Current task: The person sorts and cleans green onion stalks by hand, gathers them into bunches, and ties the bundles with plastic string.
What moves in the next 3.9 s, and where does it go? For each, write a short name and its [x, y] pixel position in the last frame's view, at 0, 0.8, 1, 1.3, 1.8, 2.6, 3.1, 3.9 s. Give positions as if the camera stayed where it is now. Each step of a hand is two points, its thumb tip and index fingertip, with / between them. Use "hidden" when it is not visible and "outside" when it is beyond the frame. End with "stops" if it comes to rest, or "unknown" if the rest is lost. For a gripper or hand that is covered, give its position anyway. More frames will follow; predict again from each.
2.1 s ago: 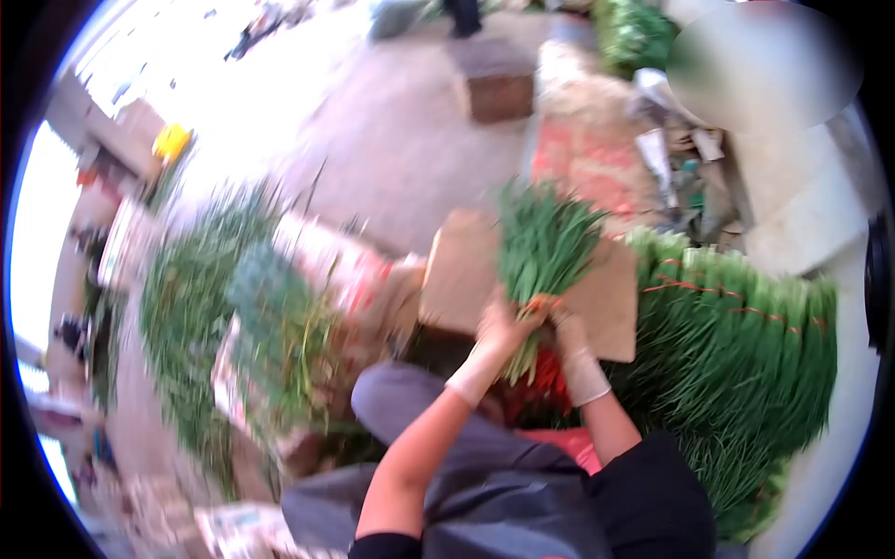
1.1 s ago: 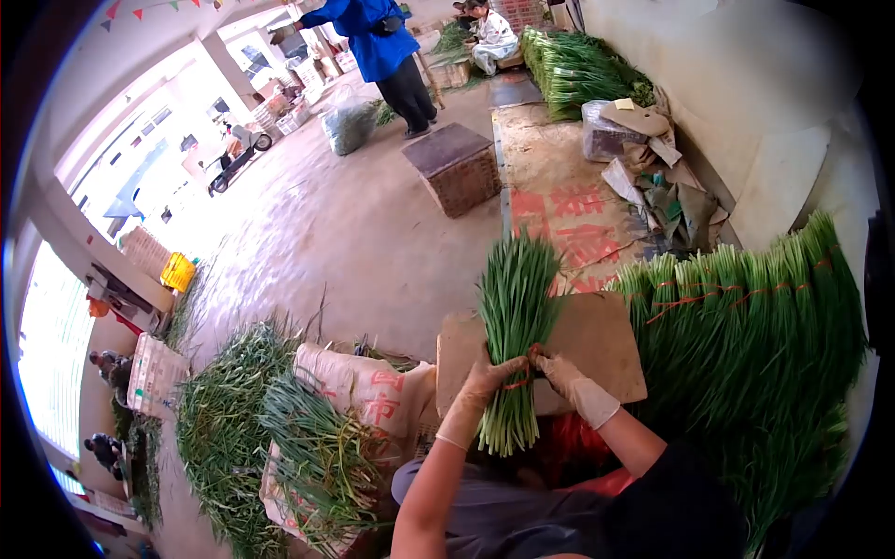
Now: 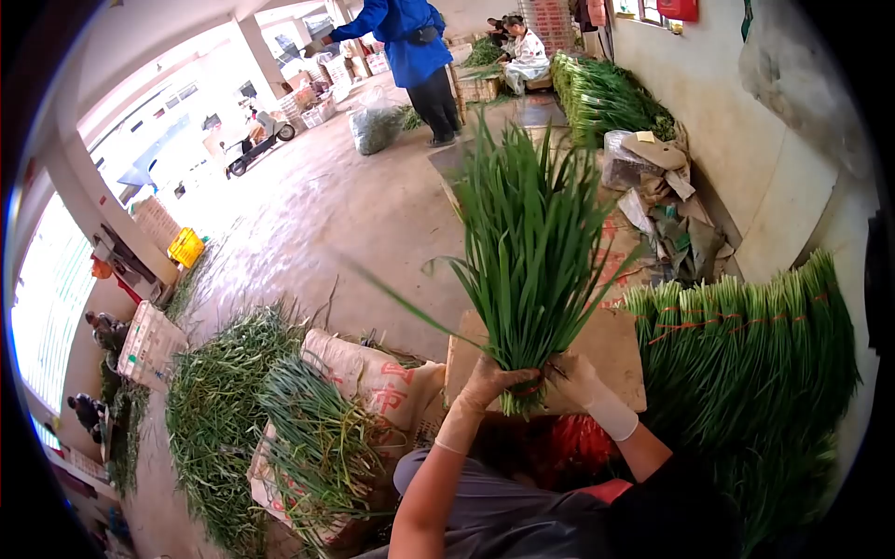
tied bundle of green onions: [529, 286] [565, 347] [552, 357] [569, 354] [567, 355] [570, 357] [575, 358] [577, 345]
left hand: [537, 373]/[526, 338] [542, 404]/[513, 369] [522, 406]/[500, 371] [517, 408]/[510, 382] [504, 356]/[501, 347] [491, 379]/[503, 363] [511, 352]/[500, 336] [528, 383]/[511, 369]
right hand: [547, 367]/[546, 365] [543, 384]/[542, 384] [521, 381]/[522, 384] [511, 339]/[516, 347] [507, 332]/[508, 340] [511, 336]/[511, 342] [504, 339]/[504, 344] [515, 344]/[513, 353]

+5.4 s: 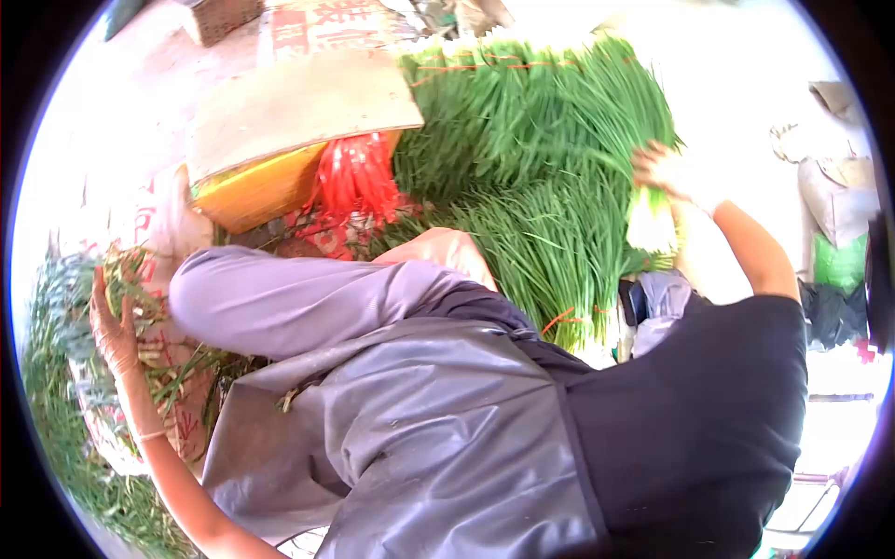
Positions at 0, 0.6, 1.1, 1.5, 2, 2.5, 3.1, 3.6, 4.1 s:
bunch of untrimmed green onions with yellow leaves: [91, 314] [91, 314] [91, 314] [91, 314] [91, 314] [87, 318] [89, 367] stops
piece of red plastic string: hidden hidden hidden hidden [432, 206] [342, 92] hidden hidden hidden
left hand: [119, 295]/[98, 267] [182, 437]/[171, 421] [249, 519]/[247, 521] [237, 546]/[236, 546] [128, 400]/[122, 438] [94, 362]/[100, 355] [132, 476]/[125, 476] outside outside
right hand: [650, 184]/[639, 178] [427, 160]/[427, 155] [394, 166]/[394, 162] [394, 164]/[395, 163] [443, 199]/[451, 203] [337, 91]/[345, 96] [146, 411]/[141, 405] [168, 432]/[173, 422] [184, 444]/[188, 432]

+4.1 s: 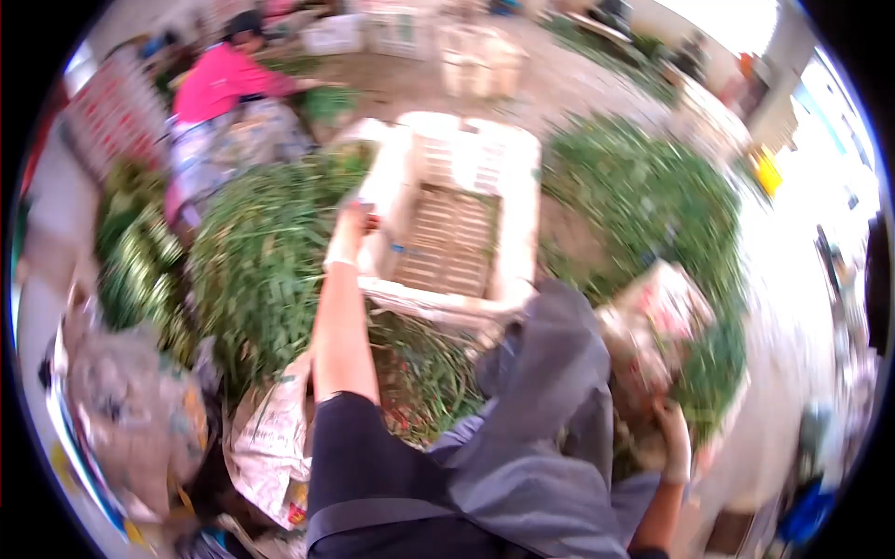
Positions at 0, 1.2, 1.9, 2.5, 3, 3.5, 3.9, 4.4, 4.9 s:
left hand: [369, 201]/[362, 208] [728, 383]/[724, 373] [658, 325]/[657, 322] [630, 352]/[628, 350] [647, 372]/[646, 370] [608, 326]/[606, 319] [391, 225]/[408, 222] [375, 183]/[398, 176] [414, 178]/[417, 173]
right hand: [655, 401]/[652, 408] [728, 392]/[732, 390] [646, 417]/[649, 426] [679, 421]/[671, 420] [710, 430]/[706, 425] [630, 406]/[635, 406] [634, 405]/[634, 408] [668, 405]/[677, 407] [679, 398]/[675, 397]

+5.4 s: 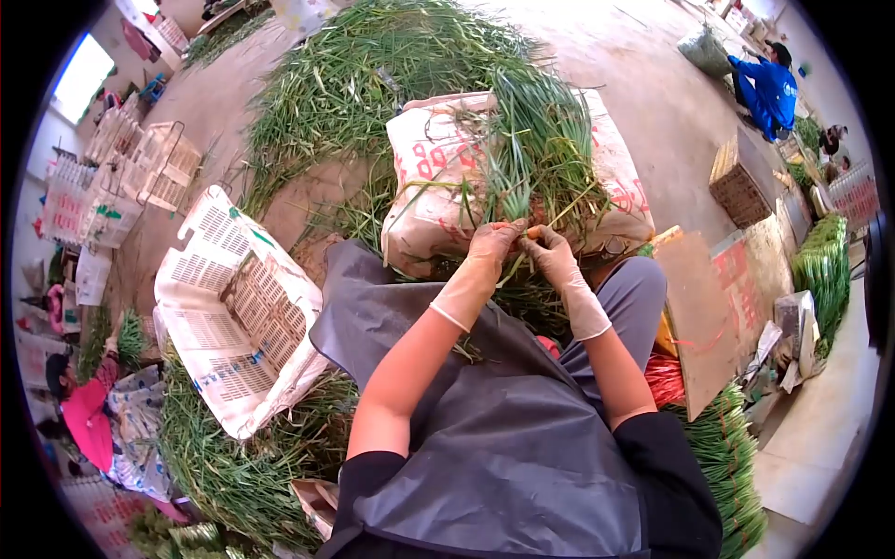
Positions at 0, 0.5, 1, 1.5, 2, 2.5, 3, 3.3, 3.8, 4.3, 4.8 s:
handful of peeled green onion stalks: [510, 189] [463, 200] [462, 218] [485, 225] [361, 204] [411, 212] [404, 244] [309, 222] [394, 217] [358, 206] [426, 220]
left hand: [520, 220]/[519, 225] [463, 186]/[469, 187] [454, 222]/[452, 225] [466, 237]/[468, 239] [346, 189]/[351, 183] [408, 206]/[428, 208] [402, 236]/[418, 242] [307, 213]/[326, 204] [406, 217]/[413, 215] [378, 212]/[387, 204] [450, 235]/[451, 233]
right hand: [523, 240]/[525, 240] [523, 263]/[529, 254] [517, 241]/[516, 253] [495, 246]/[490, 253] [519, 253]/[523, 234] [455, 203]/[453, 203] [490, 261]/[482, 249] [511, 267]/[513, 258] [463, 256]/[469, 251] [500, 175]/[506, 180] [475, 278]/[484, 258]

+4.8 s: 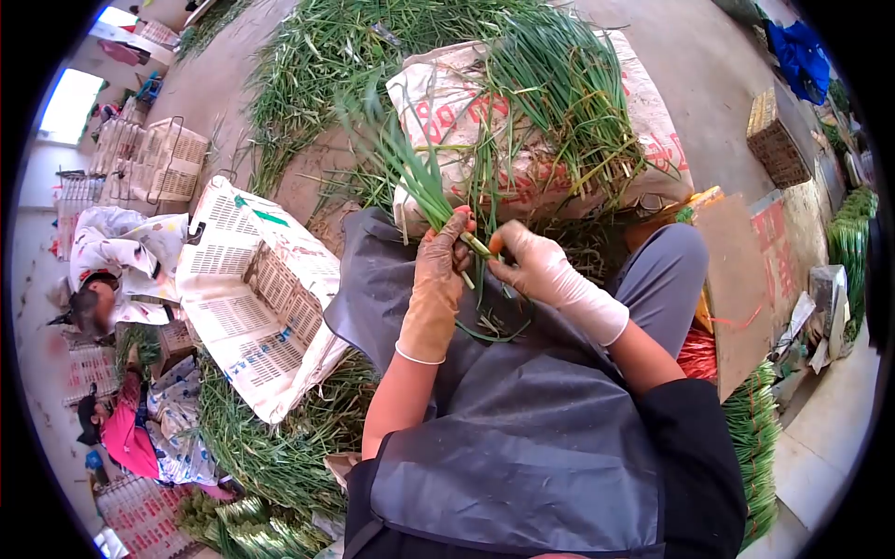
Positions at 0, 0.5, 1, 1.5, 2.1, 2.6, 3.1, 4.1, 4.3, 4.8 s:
handful of peeled green onion stalks: [431, 200] [265, 213] [321, 222] [344, 217] [358, 203] [355, 200] [274, 238] [446, 200] [468, 201] [404, 209]
left hand: [459, 215]/[462, 211] [288, 201]/[297, 195] [349, 223]/[360, 213] [369, 222]/[376, 213] [373, 221]/[383, 211] [389, 210]/[385, 213] [300, 221]/[313, 217] [474, 207]/[477, 204] [494, 205]/[493, 204] [432, 215]/[443, 217]
right hand: [491, 263]/[501, 239] [507, 222]/[500, 230] [390, 237]/[379, 211] [400, 230]/[404, 228] [406, 242]/[409, 231] [431, 234]/[437, 209] [493, 174]/[520, 159] [521, 186]/[524, 189] [511, 212]/[513, 216] [525, 238]/[531, 212]

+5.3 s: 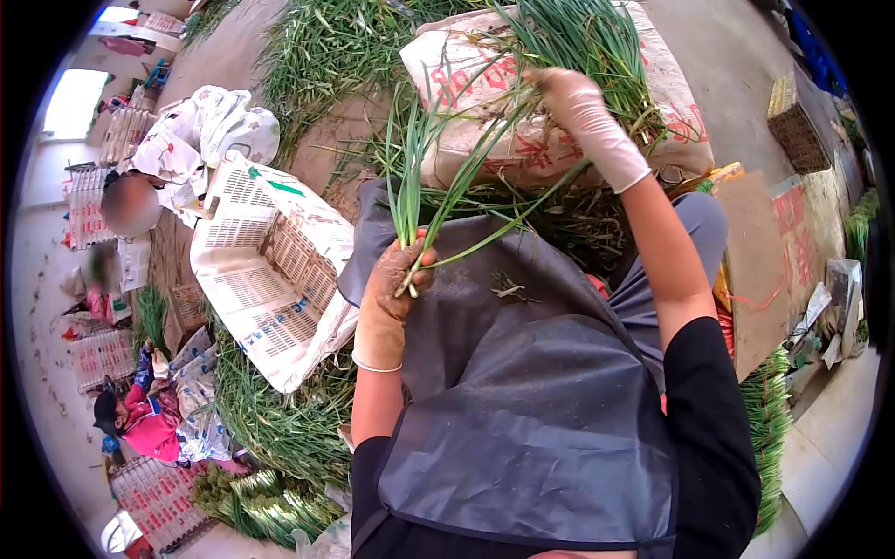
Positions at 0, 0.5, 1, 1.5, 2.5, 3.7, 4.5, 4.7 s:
handful of peeled green onion stalks: [408, 217] [405, 183] [390, 157] [426, 166] [419, 154] [375, 152] [393, 158] [377, 163]
left hand: [423, 238]/[429, 234] [415, 194]/[422, 192] [415, 159]/[431, 153] [461, 161]/[471, 160] [459, 151]/[466, 149] [414, 157]/[421, 155] [430, 152]/[432, 149] [407, 157]/[412, 151]
right hand: [547, 86]/[527, 80] [471, 239]/[473, 228] [582, 136]/[593, 131] [580, 118]/[575, 123] [505, 158]/[495, 156] [512, 150]/[503, 166] [548, 172]/[541, 182] [561, 181]/[575, 176]

